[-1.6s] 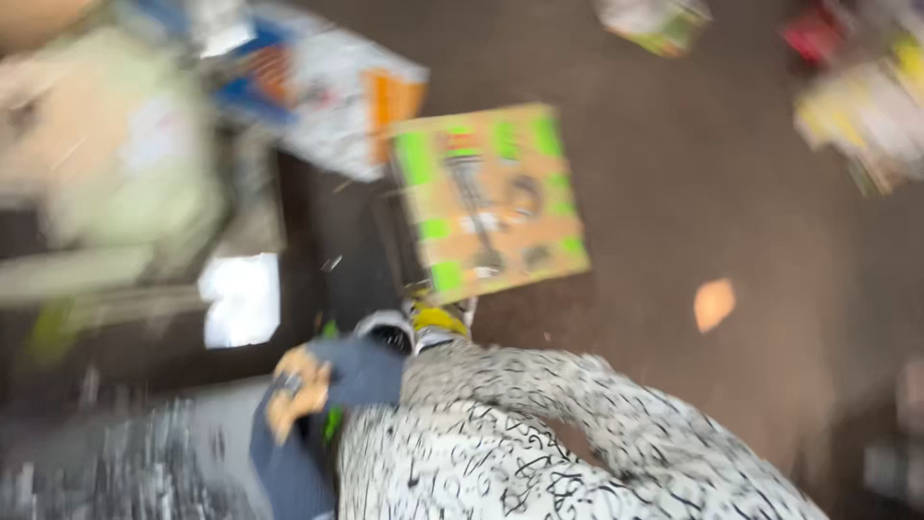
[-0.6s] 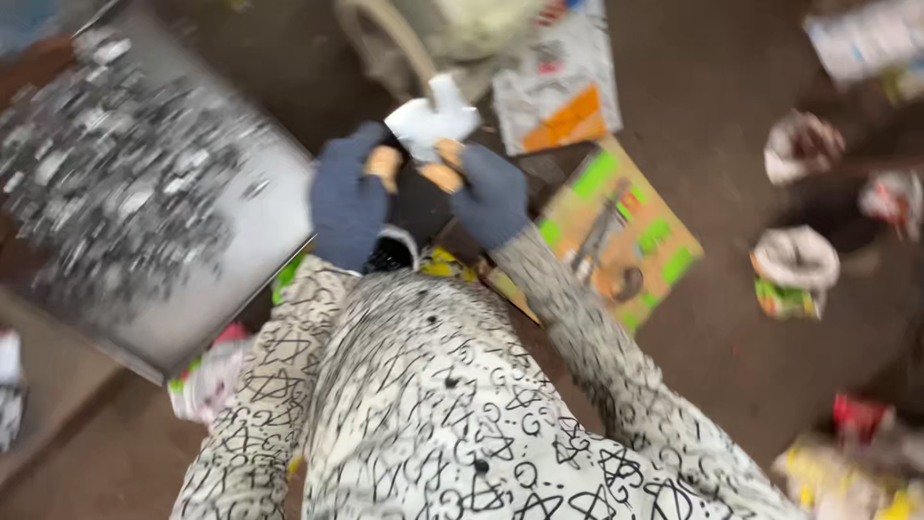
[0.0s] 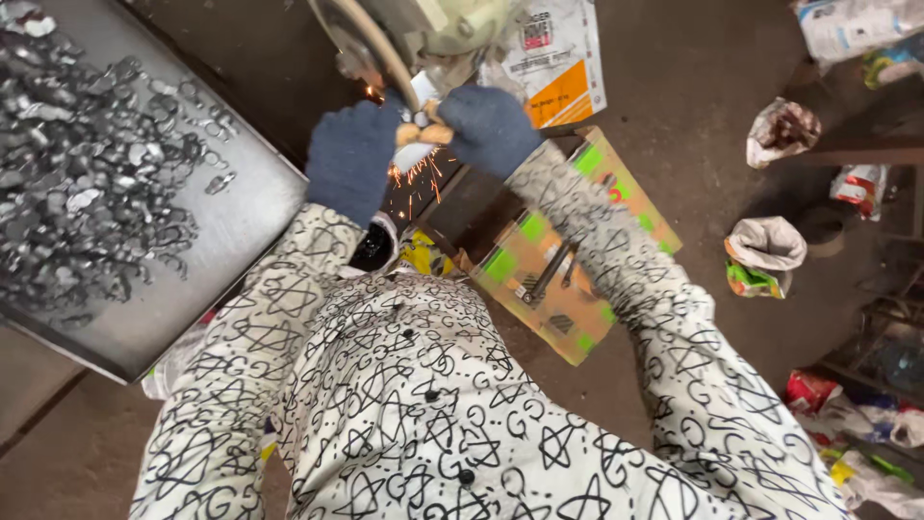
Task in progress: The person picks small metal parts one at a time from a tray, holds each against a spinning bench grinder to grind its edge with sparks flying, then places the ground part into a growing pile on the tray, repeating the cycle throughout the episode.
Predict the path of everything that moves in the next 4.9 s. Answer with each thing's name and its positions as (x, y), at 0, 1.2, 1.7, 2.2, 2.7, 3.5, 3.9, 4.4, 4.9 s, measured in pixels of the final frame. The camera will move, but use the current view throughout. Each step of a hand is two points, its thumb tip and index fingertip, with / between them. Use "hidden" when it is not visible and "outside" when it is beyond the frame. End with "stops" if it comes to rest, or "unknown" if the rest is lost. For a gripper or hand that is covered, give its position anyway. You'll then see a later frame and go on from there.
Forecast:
small metal part: hidden hidden hidden hidden hidden (392, 153) (412, 133) (413, 121) hidden
left hand: (395, 130)/(388, 106) (393, 134)/(381, 114) (405, 139)/(401, 120) (224, 170)/(237, 152) (221, 183)/(208, 151) (377, 140)/(368, 114) (391, 148)/(381, 110) (393, 130)/(376, 107) (400, 174)/(396, 152)
right hand: (428, 136)/(431, 113) (411, 149)/(424, 131) (422, 117)/(420, 94) (342, 247)/(338, 243) (359, 241)/(353, 238) (395, 154)/(411, 144) (409, 154)/(421, 119) (408, 140)/(424, 113) (455, 140)/(471, 136)

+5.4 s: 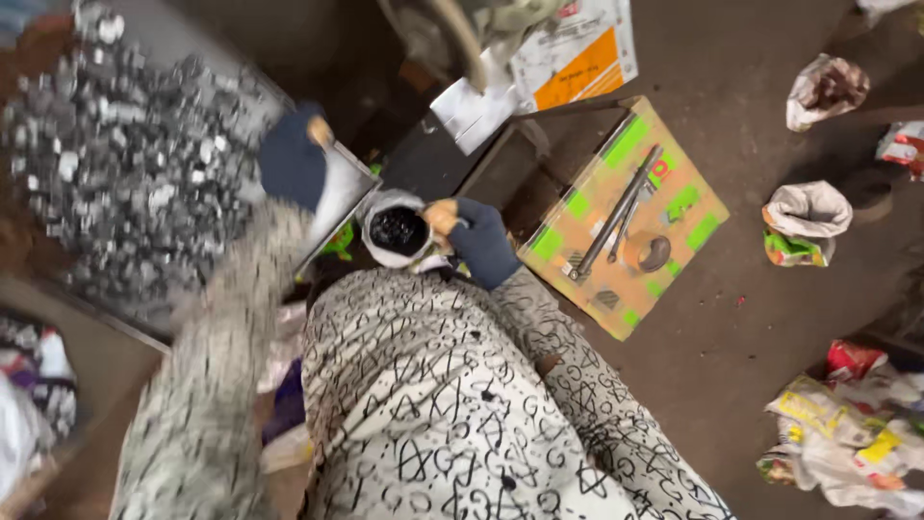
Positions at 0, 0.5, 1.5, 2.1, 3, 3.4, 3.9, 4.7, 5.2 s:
handful of small metal parts: hidden hidden hidden hidden (478, 249) (481, 294) (489, 256) (496, 219) hidden
left hand: (316, 121)/(318, 89) (466, 110)/(457, 84) (321, 110)/(260, 83) (461, 122)/(451, 96) (358, 113)/(342, 77) (287, 94)/(285, 67) (449, 134)/(454, 103) (466, 174)/(452, 148) (376, 142)/(379, 120)
right hand: (436, 213)/(428, 209) (481, 122)/(495, 100) (447, 215)/(441, 217) (474, 138)/(492, 118) (512, 187)/(469, 184) (561, 251)/(478, 206) (477, 146)/(496, 122) (502, 172)/(490, 173) (425, 196)/(433, 175)

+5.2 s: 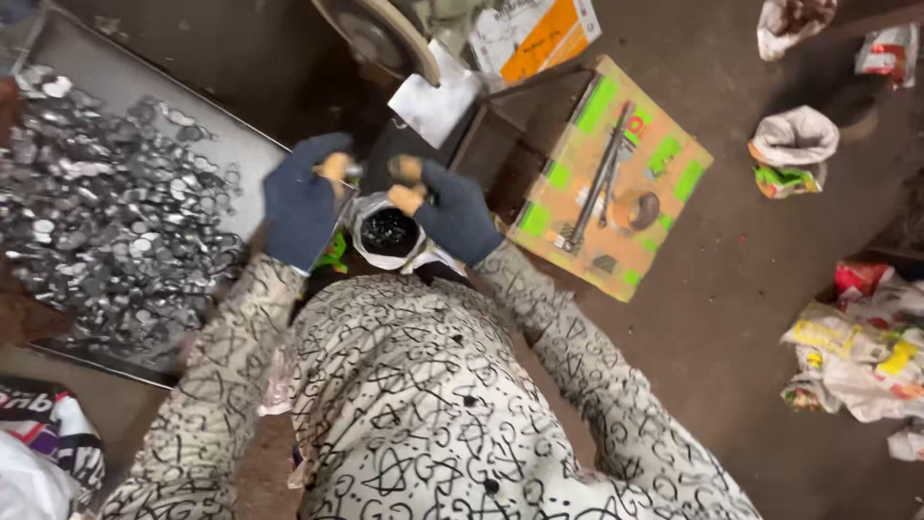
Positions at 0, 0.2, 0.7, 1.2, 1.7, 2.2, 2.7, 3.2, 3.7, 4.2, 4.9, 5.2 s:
dark metal rod: (601, 176) (601, 176) (601, 176) (601, 176) (601, 176) (601, 176) (601, 176) (601, 176) (601, 176) (679, 203) (628, 157) (631, 170)
small metal part: (354, 170) (435, 115) (441, 83) hidden hidden hidden hidden hidden hidden hidden hidden hidden
small metal part: hidden hidden hidden hidden (431, 154) (444, 84) (468, 172) hidden hidden hidden hidden hidden
handful of small metal parts: hidden hidden hidden hidden hidden hidden (497, 178) (459, 248) hidden hidden hidden hidden
left hand: (341, 153)/(340, 131) (417, 120)/(407, 88) (418, 109)/(413, 76) (277, 157)/(227, 140) (413, 149)/(413, 116) (414, 101)/(408, 82) (441, 188)/(447, 156) (413, 249)/(422, 220) (418, 246)/(406, 202) (426, 135)/(416, 119) (439, 116)/(428, 125) (364, 131)/(334, 113)
right hand: (399, 198)/(404, 175) (435, 138)/(448, 112) (460, 88)/(455, 66) (432, 221)/(419, 222) (430, 173)/(435, 150) (453, 99)/(455, 73) (471, 181)/(466, 142) (454, 264)/(458, 216) (553, 203)/(592, 189) (606, 181)/(585, 187) (520, 191)/(521, 193) (568, 172)/(588, 177)

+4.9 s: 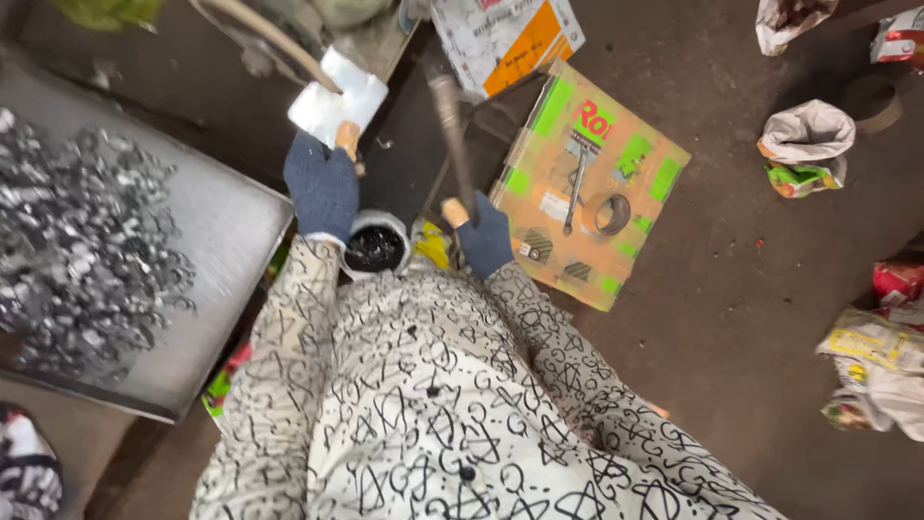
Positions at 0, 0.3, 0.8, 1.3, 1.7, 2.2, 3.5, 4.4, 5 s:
dark metal rod: (456, 152) (525, 165) (538, 172) (491, 197) stops
small metal part: hidden hidden hidden (359, 200) (354, 89) (350, 88) hidden hidden hidden
left hand: (348, 129)/(342, 139) (263, 148)/(232, 132) (172, 155)/(165, 120) (344, 206)/(336, 173) (327, 106)/(313, 96) (340, 115)/(329, 86) (313, 246)/(299, 203) (336, 109)/(316, 83) (247, 124)/(197, 89)
right hand: (445, 200)/(453, 203) (505, 178)/(531, 182) (520, 191)/(541, 181) (364, 216)/(366, 183) (352, 109)/(366, 83) (365, 87)/(360, 64) (313, 266)/(300, 219) (355, 112)/(365, 83) (405, 168)/(381, 176)

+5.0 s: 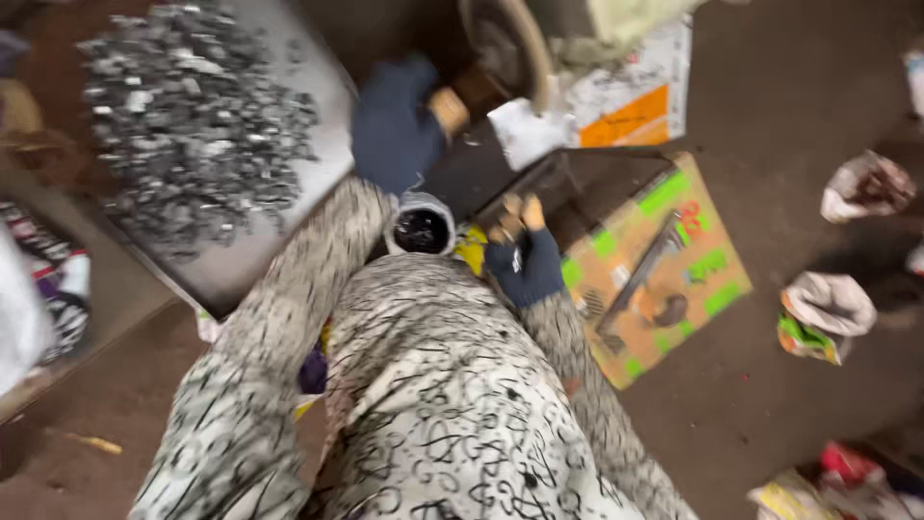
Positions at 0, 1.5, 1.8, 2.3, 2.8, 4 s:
left hand: (450, 112)/(429, 67) (530, 143)/(520, 131) (430, 160)/(426, 121) (446, 188)/(446, 171) (511, 123)/(504, 104) (391, 153)/(384, 128)
right hand: (547, 202)/(522, 198) (547, 135)/(555, 112) (501, 221)/(483, 227) (444, 222)/(463, 189) (537, 139)/(558, 124) (435, 218)/(447, 197)

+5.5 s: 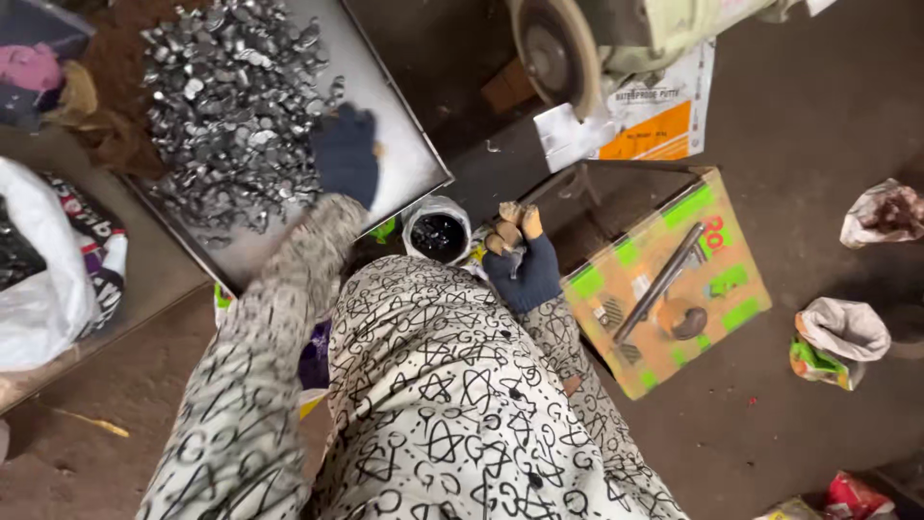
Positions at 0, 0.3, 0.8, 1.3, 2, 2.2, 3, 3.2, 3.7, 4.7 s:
left hand: (396, 145)/(385, 120) (409, 159)/(426, 139) (536, 132)/(531, 115) (542, 140)/(550, 116) (397, 111)/(394, 100) (494, 202)/(495, 166) (550, 129)/(535, 114) (533, 136)/(543, 110) (464, 158)/(458, 130) (554, 131)/(540, 115)
right hand: (532, 212)/(511, 215) (478, 211)/(479, 200) (559, 148)/(581, 137) (574, 137)/(585, 114) (488, 224)/(490, 210) (503, 224)/(512, 188) (571, 146)/(591, 127) (573, 143)/(586, 116) (537, 216)/(516, 221) (572, 142)/(594, 131)

